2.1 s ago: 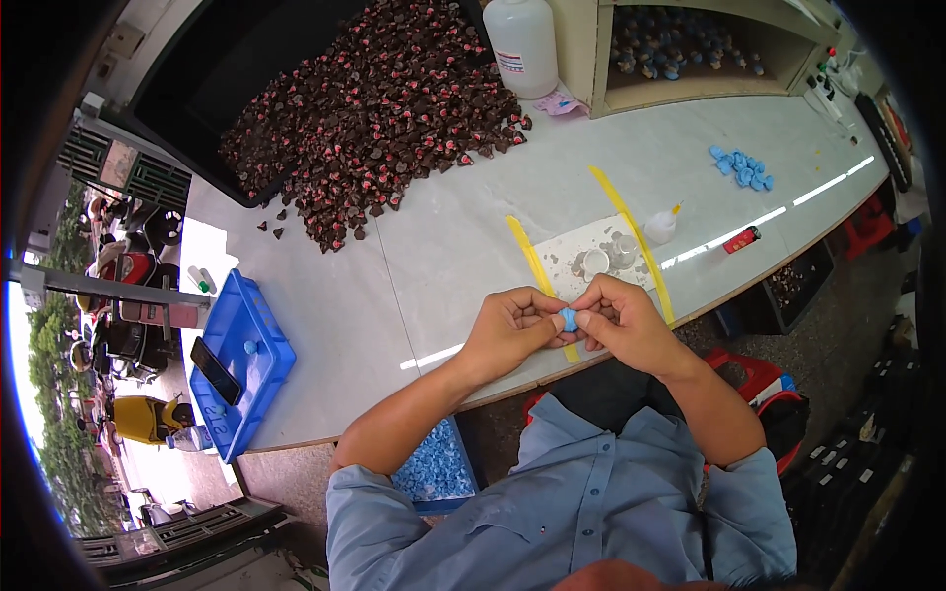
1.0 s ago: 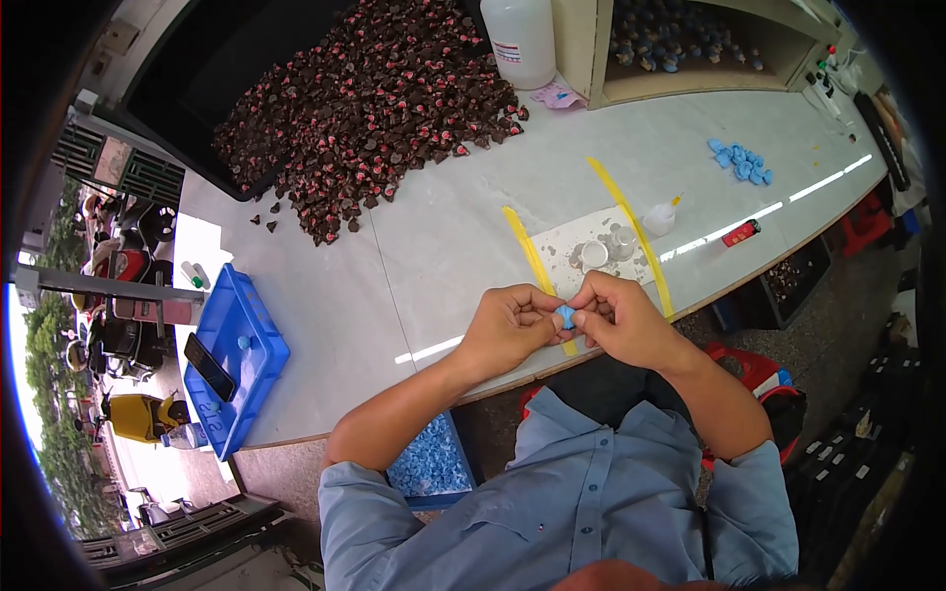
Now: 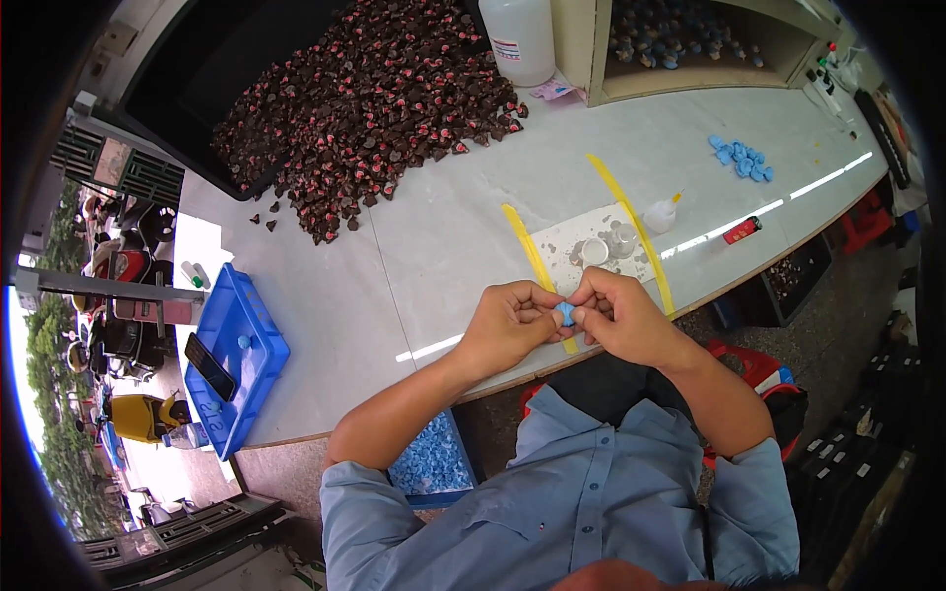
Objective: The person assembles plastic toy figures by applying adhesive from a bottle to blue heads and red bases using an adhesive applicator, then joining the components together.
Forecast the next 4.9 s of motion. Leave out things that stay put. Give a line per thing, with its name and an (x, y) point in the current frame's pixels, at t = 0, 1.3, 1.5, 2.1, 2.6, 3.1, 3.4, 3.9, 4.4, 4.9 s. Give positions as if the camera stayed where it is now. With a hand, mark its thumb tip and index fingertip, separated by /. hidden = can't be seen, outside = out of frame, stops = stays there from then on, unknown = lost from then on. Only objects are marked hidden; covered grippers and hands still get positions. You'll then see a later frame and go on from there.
left hand: (560, 313)/(563, 305) (555, 308)/(560, 298) (555, 298)/(561, 295) (559, 311)/(569, 296) (557, 301)/(567, 298) (557, 294)/(568, 302) (562, 317)/(563, 284) (565, 325)/(566, 297) (562, 326)/(567, 300) (561, 328)/(571, 303)
right hand: (581, 311)/(579, 308) (577, 309)/(575, 303) (581, 305)/(574, 295) (578, 305)/(573, 301) (575, 301)/(572, 299) (571, 311)/(574, 291) (570, 320)/(575, 294) (570, 324)/(579, 303) stops

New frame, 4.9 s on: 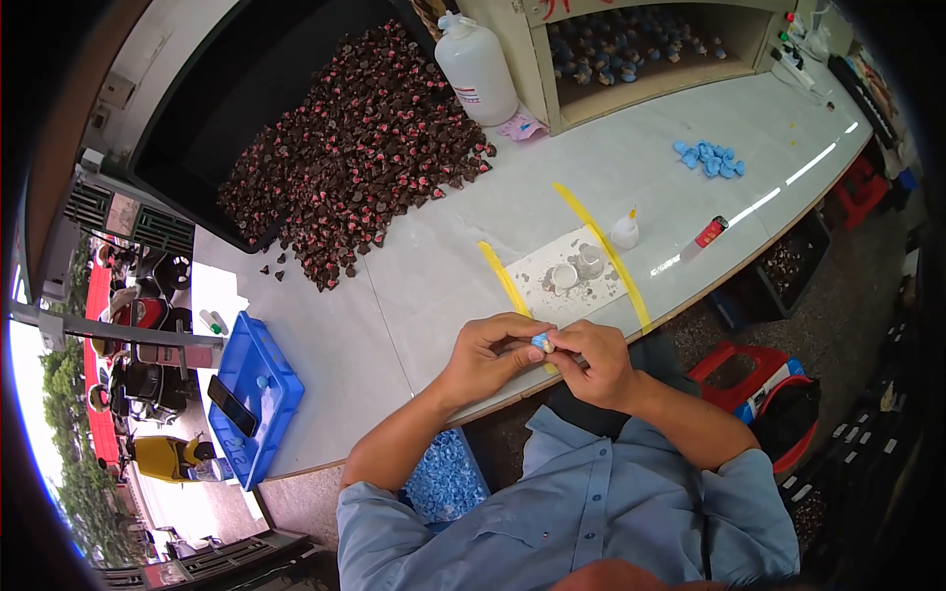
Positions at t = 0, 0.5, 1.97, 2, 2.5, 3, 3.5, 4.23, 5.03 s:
right hand: (552, 350)/(558, 338) (549, 350)/(556, 335) (562, 334)/(555, 325) stops

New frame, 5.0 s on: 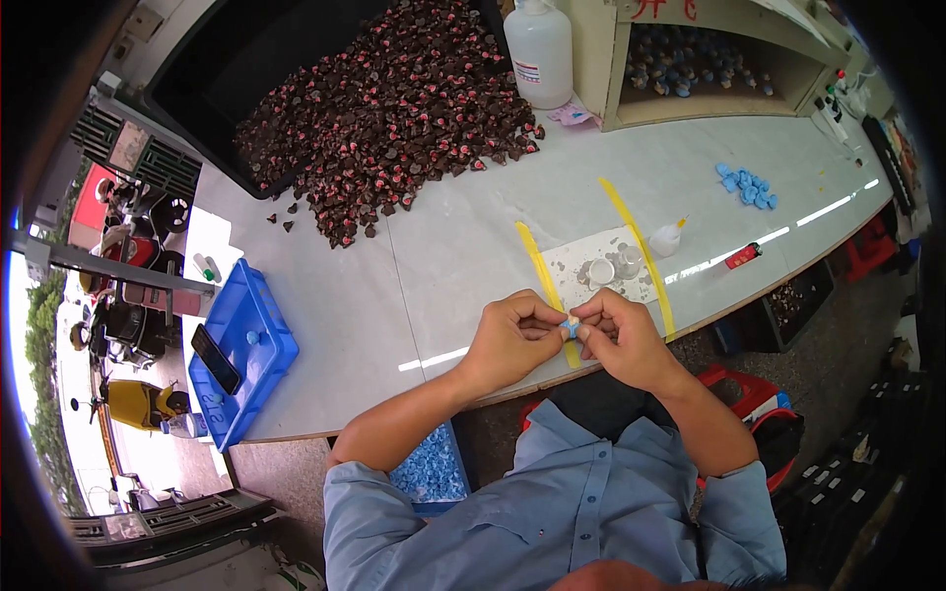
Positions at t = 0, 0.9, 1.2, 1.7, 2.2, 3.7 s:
small blue-headed toy figure: (571, 328) (582, 327) (583, 327) (581, 326) (583, 320) (585, 313)
left hand: (568, 328)/(564, 321) (572, 327)/(572, 317) (573, 327)/(573, 317) (573, 327)/(571, 316) (578, 320)/(573, 310) (580, 325)/(589, 295)
right hand: (583, 328)/(581, 319) (590, 320)/(590, 314) (590, 319)/(590, 314) (589, 319)/(589, 313) (592, 315)/(591, 306) (591, 331)/(601, 323)

